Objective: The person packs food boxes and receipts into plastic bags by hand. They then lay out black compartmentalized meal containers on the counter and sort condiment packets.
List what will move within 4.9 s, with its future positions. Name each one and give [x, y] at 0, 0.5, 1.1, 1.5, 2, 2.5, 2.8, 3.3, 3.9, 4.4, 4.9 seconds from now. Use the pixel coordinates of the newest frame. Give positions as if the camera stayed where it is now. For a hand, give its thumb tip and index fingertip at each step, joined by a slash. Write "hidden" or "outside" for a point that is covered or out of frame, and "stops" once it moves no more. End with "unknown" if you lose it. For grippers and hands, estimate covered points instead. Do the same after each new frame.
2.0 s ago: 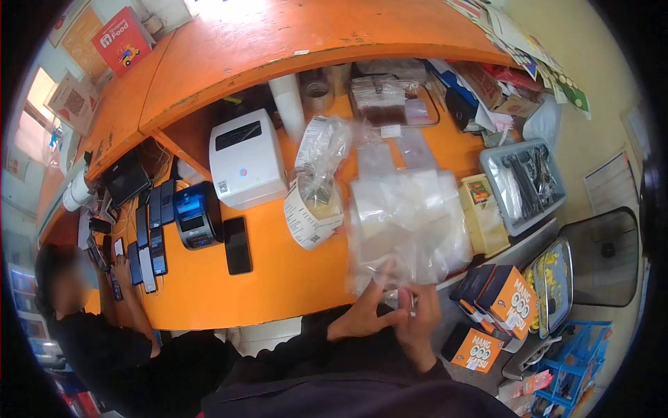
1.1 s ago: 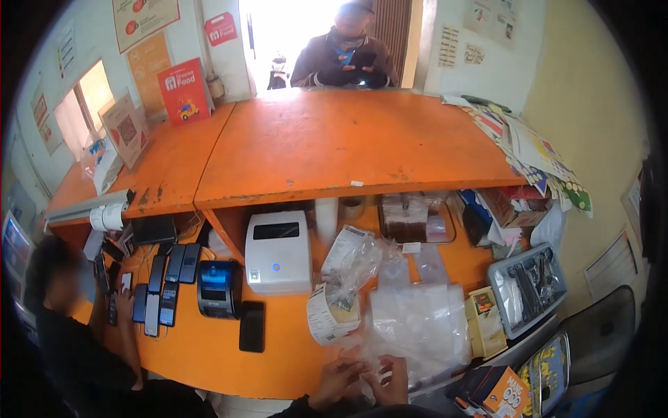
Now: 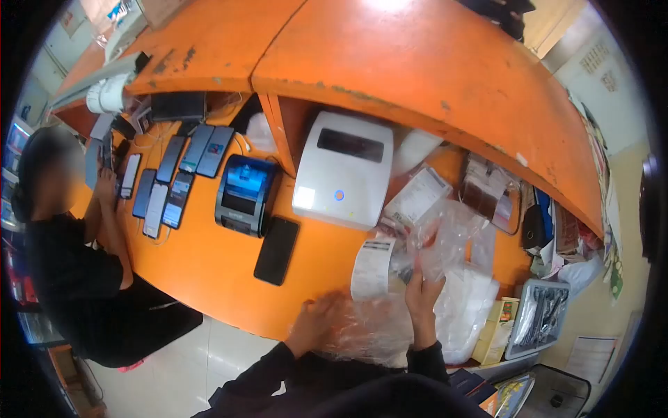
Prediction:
large clear plastic bag: [365, 329] [393, 323] [401, 302] [489, 290] [436, 335] outside outside outside outside outside outside
bagged food order with receipt: [402, 261] [610, 268] [575, 96] [581, 100] stops
left hand: [331, 320]/[339, 301] [387, 314]/[390, 290] [393, 299]/[391, 279] [434, 335]/[439, 302] [357, 257]/[341, 252] outside outside outside outside outside outside

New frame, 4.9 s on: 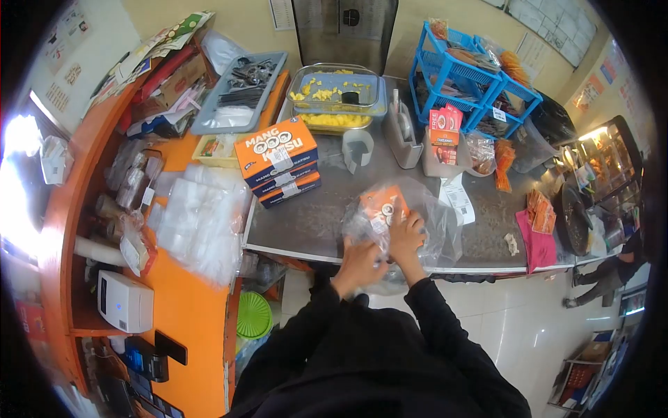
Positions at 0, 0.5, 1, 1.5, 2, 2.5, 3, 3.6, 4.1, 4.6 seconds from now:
large clear plastic bag: [405, 232] [388, 227] [356, 241] [364, 256] [372, 227] [377, 216] [385, 218] [408, 232] [395, 182] [376, 184]
orange food box: [384, 212] [391, 206] [392, 199] stops
orange food box: [276, 149] [276, 149] [276, 149] [292, 187] [351, 218] [353, 204] [351, 204] [351, 204] [351, 204] [339, 205]
left hand: [382, 262]/[380, 252] [355, 265]/[351, 246] [345, 246]/[343, 234] [334, 238]/[334, 221] [326, 245]/[323, 224] [335, 269]/[345, 253] [379, 283]/[402, 245] [376, 255]/[386, 234] [326, 144]/[322, 104] [308, 159]/[316, 138]
right hand: [376, 232]/[399, 207] [379, 226]/[411, 201] [309, 191]/[303, 151] [306, 222]/[296, 153] [337, 228]/[364, 194] [346, 213]/[376, 184] [352, 220]/[378, 198] [404, 229]/[424, 217] [454, 212]/[465, 161] [333, 235]/[326, 199]

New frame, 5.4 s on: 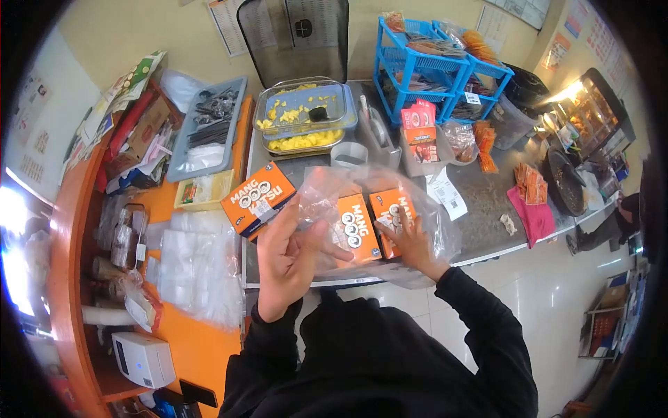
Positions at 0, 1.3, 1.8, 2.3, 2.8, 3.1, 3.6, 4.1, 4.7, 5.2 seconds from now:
large clear plastic bag: [376, 219] [353, 209] [328, 231] [320, 243] [313, 235] [352, 232] [340, 231] [329, 235] [330, 258] [336, 215]
orange food box: [395, 220] [318, 218] [318, 218] [318, 218] [318, 218] [318, 218] hidden hidden hidden hidden
orange food box: [258, 198] [258, 198] [237, 190] [249, 181] [245, 170] [222, 149] [360, 215] [370, 207] stops
orange food box: [263, 228] [263, 228] [263, 228] [263, 228] [263, 228] [263, 228] [263, 228] [263, 228] [250, 183] [302, 252]
left hand: [322, 229]/[318, 191] [302, 261]/[292, 220] [267, 282]/[268, 229] [282, 309]/[286, 254] [237, 280]/[241, 238] [190, 246]/[237, 218] [228, 275]/[269, 225] [261, 284]/[263, 247] [265, 284]/[266, 260] [191, 215]/[220, 185]
right hand: [397, 241]/[377, 221] [366, 132]/[348, 81] [253, 193]/[225, 155] [269, 186]/[239, 168] [253, 178]/[235, 168] [274, 156]/[215, 117] [333, 226]/[349, 191] [308, 216]/[311, 185] [263, 205]/[241, 158] [301, 261]/[284, 199]

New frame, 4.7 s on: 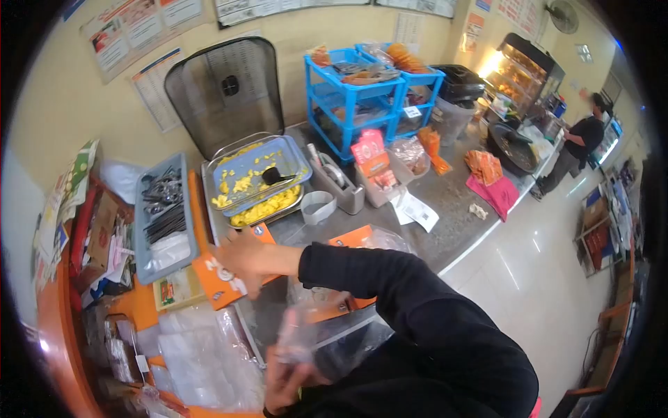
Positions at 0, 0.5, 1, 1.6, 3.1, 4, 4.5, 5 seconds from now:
large clear plastic bag: [339, 313] [331, 277] [328, 292] [355, 287] [245, 311] stops
orange food box: [232, 270] [309, 318] [306, 285] [323, 286] stops
thin clear plastic gloves: hidden hidden hidden hidden [152, 251] [123, 254] [111, 261] [108, 257]
left hand: [301, 368]/[291, 346] [203, 335]/[214, 291] [298, 341]/[272, 327] [334, 314]/[322, 300] [137, 257]/[136, 257] [114, 260]/[118, 259] [103, 264]/[106, 263] [109, 261]/[110, 258]
right hand: [259, 292]/[218, 250] [331, 338]/[288, 286] [288, 289]/[304, 271] [409, 319]/[394, 300] [166, 241]/[165, 242] [160, 239]/[160, 238] [156, 220]/[158, 223] [152, 227]/[162, 222]

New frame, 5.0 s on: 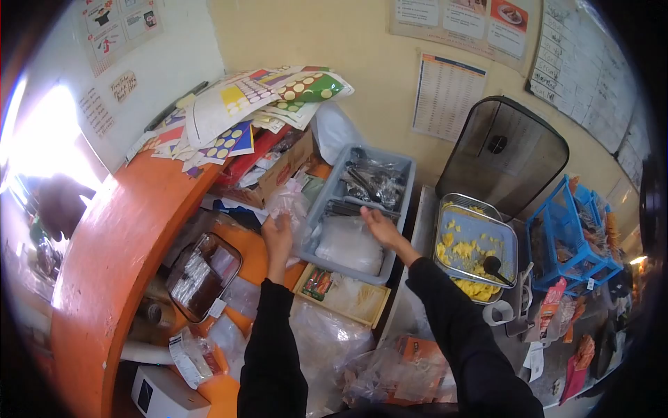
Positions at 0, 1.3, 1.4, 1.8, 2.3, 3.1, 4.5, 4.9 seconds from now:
large clear plastic bag: [402, 371] [402, 371] [438, 366] [451, 375] [476, 401] [477, 417] [437, 412] [430, 395]
orange food box: [449, 385] [449, 385] [449, 385] [449, 385] [449, 385] [475, 393] [471, 378] [452, 408]
orange food box: [420, 355] [420, 355] [420, 355] [420, 355] [420, 355] outside outside [421, 382]
thin clear plastic gloves: [287, 207] [399, 397] [419, 368] [465, 355] hidden hidden hidden hidden
left hand: [286, 212]/[287, 209] [401, 405]/[418, 385] [416, 406]/[437, 385] [468, 403]/[488, 377] [443, 414]/[447, 401] unknown
right hand: [358, 218]/[368, 218] [409, 400]/[396, 400] [421, 356]/[411, 350] [454, 359]/[451, 350] [563, 379]/[570, 366] [541, 401]/[537, 399] outside/[395, 410] [414, 364]/[409, 366]

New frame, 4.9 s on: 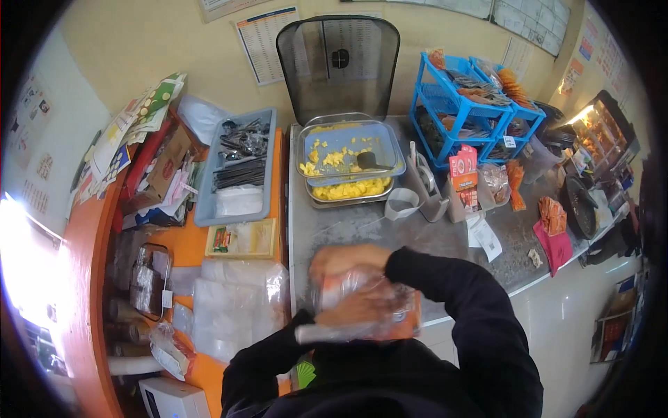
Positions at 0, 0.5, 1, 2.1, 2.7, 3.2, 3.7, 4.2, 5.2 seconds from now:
orange food box: [397, 311] [371, 268] [389, 283] stops
small white cable tie: hidden hidden hidden [380, 307] [378, 319] [376, 315] [372, 315] [371, 315] [365, 299]
left hand: [375, 322]/[391, 311] [386, 307]/[396, 290] [369, 301]/[383, 285] [378, 302]/[368, 308] [370, 325]/[368, 315] [367, 332]/[373, 320] [364, 319]/[365, 310] [363, 319]/[368, 310] [361, 297]/[361, 301]
right hand: [316, 275]/[318, 279] [407, 293]/[398, 292] [387, 216]/[384, 211] [386, 320]/[389, 314] [386, 322]/[389, 318] [382, 315]/[382, 308] [375, 326]/[377, 310] stops

